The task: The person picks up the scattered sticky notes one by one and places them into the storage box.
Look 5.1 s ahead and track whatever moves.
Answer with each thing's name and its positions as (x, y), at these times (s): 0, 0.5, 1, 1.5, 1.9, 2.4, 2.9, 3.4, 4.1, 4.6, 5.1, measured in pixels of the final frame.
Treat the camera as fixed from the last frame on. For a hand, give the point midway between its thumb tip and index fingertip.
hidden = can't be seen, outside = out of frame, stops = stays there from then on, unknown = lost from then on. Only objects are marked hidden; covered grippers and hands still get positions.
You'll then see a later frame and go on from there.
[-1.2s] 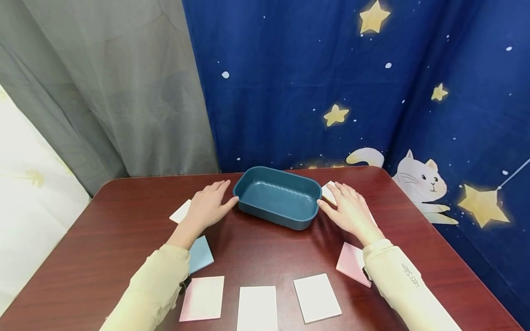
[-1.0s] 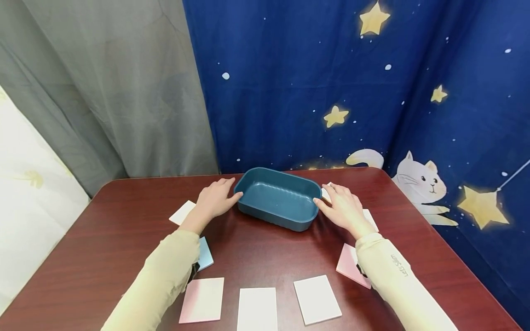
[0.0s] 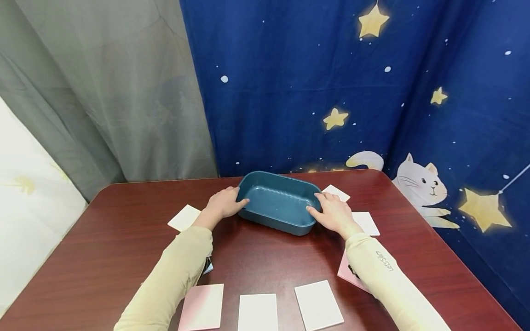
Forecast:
teal plastic storage box: (279, 203) (277, 207) (275, 214) (276, 218) (277, 220) stops
left hand: (238, 193) (235, 205) (232, 222) (232, 229) (232, 231) (238, 215) stops
right hand: (307, 201) (306, 202) (303, 204) (303, 206) (304, 209) (304, 207) (316, 200) (333, 176) (331, 176) (328, 183) (327, 189)

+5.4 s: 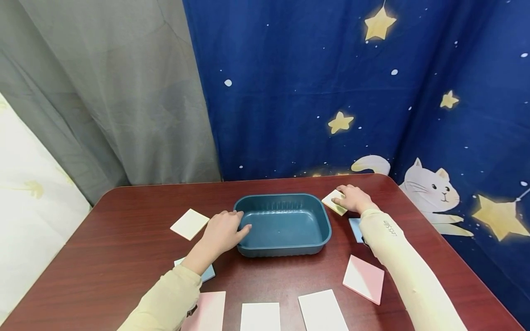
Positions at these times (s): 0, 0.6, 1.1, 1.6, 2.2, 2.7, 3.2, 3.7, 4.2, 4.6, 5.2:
yellow sticky note pad: (337, 202) (336, 202) (336, 202) (336, 202) (335, 201) (335, 201) (335, 201) (335, 198) (332, 195) (330, 193) (320, 193)
right hand: (331, 195) (333, 199) (333, 200) (332, 199) (330, 198) (332, 194) (331, 189) (329, 185) (326, 182) (323, 179) (313, 180)

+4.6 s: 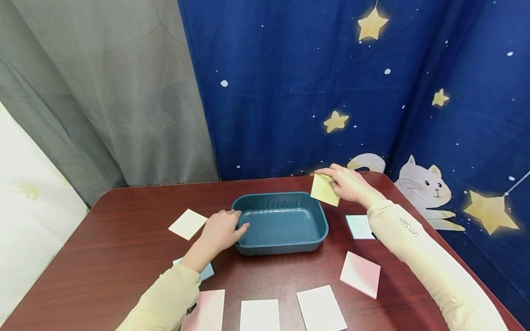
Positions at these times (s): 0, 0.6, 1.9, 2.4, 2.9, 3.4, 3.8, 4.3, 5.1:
yellow sticky note pad: (326, 189) (316, 190) (304, 210) (302, 220) (301, 222) (301, 222) (301, 224) stops
right hand: (320, 177) (309, 178) (294, 199) (292, 207) (290, 209) (291, 210) (291, 213) stops

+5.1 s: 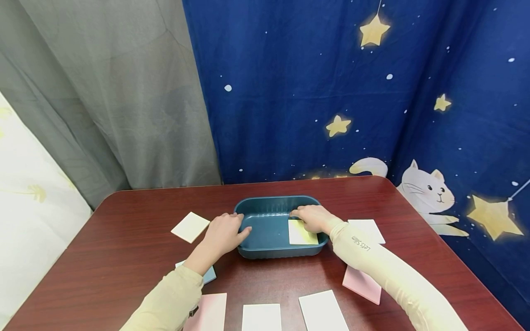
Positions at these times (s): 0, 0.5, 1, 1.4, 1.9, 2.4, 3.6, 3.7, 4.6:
right hand: (292, 219) (292, 216) (294, 212) (300, 206) (311, 202) (320, 198) (340, 199) (341, 200) (348, 207)

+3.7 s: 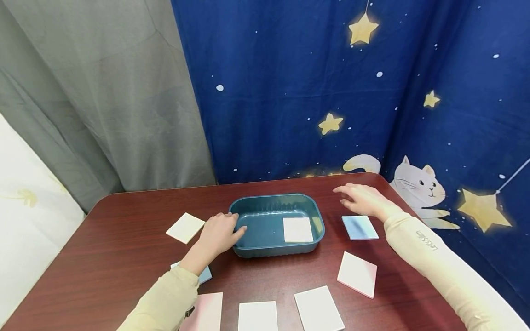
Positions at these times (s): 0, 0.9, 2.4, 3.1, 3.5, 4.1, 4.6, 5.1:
right hand: (334, 197) (341, 204) (345, 222) (348, 225) (350, 227) (353, 227) (354, 217) (352, 210)

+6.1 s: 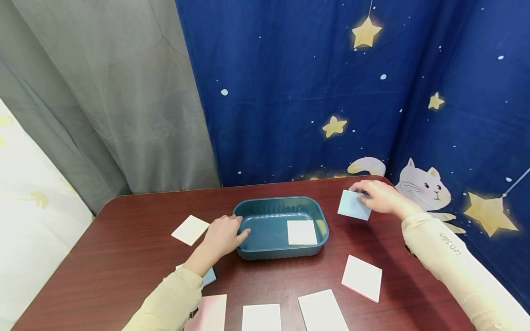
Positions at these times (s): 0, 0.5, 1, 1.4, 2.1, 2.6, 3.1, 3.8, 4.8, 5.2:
light blue sticky note pad: (355, 205) (346, 198) (337, 196) (329, 196) (316, 203) (311, 213) (304, 220) (302, 230) stops
right hand: (350, 195) (342, 188) (333, 185) (324, 186) (309, 195) (301, 204) (294, 211) (292, 218) stops

